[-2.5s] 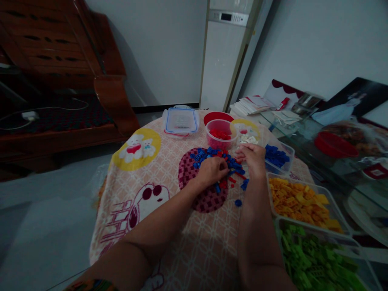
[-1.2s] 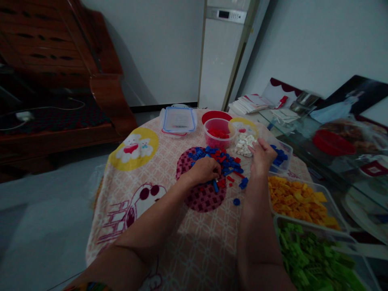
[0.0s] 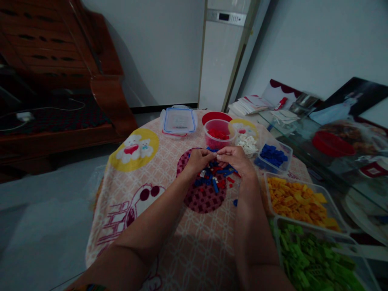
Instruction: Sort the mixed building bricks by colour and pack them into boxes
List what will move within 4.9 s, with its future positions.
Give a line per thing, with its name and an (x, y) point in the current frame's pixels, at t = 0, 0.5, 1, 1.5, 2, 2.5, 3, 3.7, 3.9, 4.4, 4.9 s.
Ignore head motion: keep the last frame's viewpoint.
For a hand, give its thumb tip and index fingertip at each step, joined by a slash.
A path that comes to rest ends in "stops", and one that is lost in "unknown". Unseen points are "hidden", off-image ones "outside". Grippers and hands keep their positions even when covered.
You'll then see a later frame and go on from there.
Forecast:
left hand: (218, 153)/(213, 161) (216, 174)/(221, 176) (213, 178)/(217, 181) (217, 169)/(218, 169) (215, 158)/(216, 157) (215, 164)/(218, 165) (212, 176)/(214, 177) (217, 161)/(218, 161) (216, 159)/(217, 158) (216, 162)/(219, 158) (221, 183)/(224, 183)
right hand: (217, 158)/(217, 156) (249, 143)/(253, 143) (253, 144)/(256, 139) (235, 146)/(234, 146) (215, 155)/(216, 159) (234, 146)/(236, 147) (250, 144)/(252, 142) (223, 151)/(223, 152) (217, 155)/(217, 157) (218, 157)/(219, 156) (250, 143)/(253, 143)

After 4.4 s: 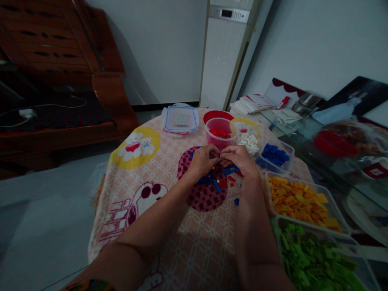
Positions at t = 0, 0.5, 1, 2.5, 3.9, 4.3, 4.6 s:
left hand: (218, 160)/(220, 157) (223, 182)/(226, 182) (220, 181)/(226, 181) (217, 166)/(220, 165) (214, 156)/(214, 155) (211, 163)/(214, 165) (217, 173)/(216, 169)
right hand: (220, 155)/(221, 155) (252, 142)/(255, 142) (254, 144)/(259, 137) (223, 153)/(223, 155) (222, 154)/(223, 152) (249, 144)/(253, 140) (234, 145)/(235, 144)

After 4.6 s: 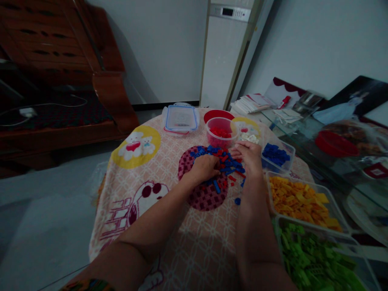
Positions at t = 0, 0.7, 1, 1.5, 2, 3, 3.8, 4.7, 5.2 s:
left hand: (217, 172)/(216, 169) (220, 157)/(219, 153) (221, 156)/(221, 154) (218, 156)/(220, 152) (219, 154)/(220, 151) (205, 160)/(210, 160) (204, 172)/(207, 170) (209, 159)/(212, 158) (210, 158)/(212, 153)
right hand: (234, 144)/(235, 143) (218, 152)/(217, 152) (220, 152)/(220, 149) (223, 152)/(224, 150) (216, 157)/(216, 157) (215, 163)/(213, 162) (215, 167)/(211, 169) (251, 141)/(255, 140) (215, 154)/(214, 156)

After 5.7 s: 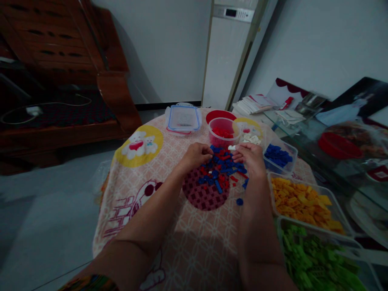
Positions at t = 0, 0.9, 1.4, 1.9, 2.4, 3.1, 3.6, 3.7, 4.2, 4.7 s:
clear box of white bricks: (251, 137) (251, 137) (251, 137) (251, 137) (251, 137) (251, 137) (251, 140) (251, 140) (251, 138) (251, 128)
pile of blue and red bricks: (222, 167) (222, 167) (222, 167) (222, 167) (222, 167) (220, 163) (216, 164) stops
left hand: (210, 158)/(213, 156) (207, 169)/(211, 171) (212, 154)/(213, 155) (228, 177)/(232, 180) (240, 202)/(242, 202) (235, 183)/(238, 182) (249, 190)/(256, 188) (249, 189)/(255, 188) (239, 179)/(241, 181) (239, 181)/(242, 182)
right hand: (234, 147)/(235, 148) (245, 143)/(244, 142) (212, 151)/(212, 152) (251, 142)/(251, 140) (257, 144)/(260, 137) (256, 144)/(258, 138) (254, 142)/(252, 138) (256, 143)/(253, 138) (252, 151)/(248, 154) (244, 150)/(246, 141)

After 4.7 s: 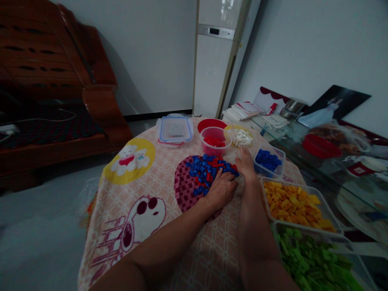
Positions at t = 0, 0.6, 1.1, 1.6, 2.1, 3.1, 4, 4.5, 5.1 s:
clear box of blue bricks: (269, 162) (269, 161) (266, 163) (261, 160) (257, 160) stops
round clear tub of red bricks: (215, 141) (215, 141) (215, 141) (215, 141) (215, 141) (220, 142) (225, 144) stops
pile of blue and red bricks: (210, 171) (210, 171) (210, 171) (213, 174) (216, 175) stops
left hand: (234, 188)/(237, 189) (233, 186)/(236, 187) (233, 185)/(236, 186) (202, 159)/(204, 153) (211, 164)/(209, 156) (219, 149)/(220, 149) (200, 155)/(202, 148) (199, 157)/(201, 152) (201, 158)/(204, 154)
right hand: (236, 156)/(238, 147) (259, 164)/(256, 159) (253, 157)/(249, 151) (253, 160)/(248, 156) (247, 161)/(243, 160) (249, 154)/(244, 151) (249, 152)/(245, 149) (247, 167)/(245, 170) (243, 172)/(241, 172)

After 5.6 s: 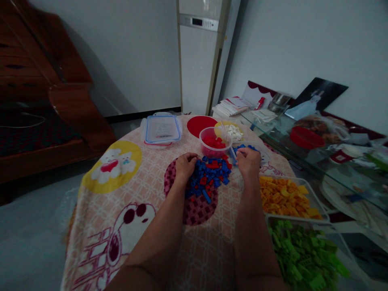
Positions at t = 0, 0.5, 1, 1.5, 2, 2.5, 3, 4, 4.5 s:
right hand: (238, 153)/(234, 152) (223, 171)/(224, 170) (241, 153)/(240, 148) (227, 166)/(225, 169) (229, 173)/(227, 174) (229, 174)/(225, 176) (230, 164)/(226, 166) (227, 169)/(224, 165) (227, 165)/(225, 163)

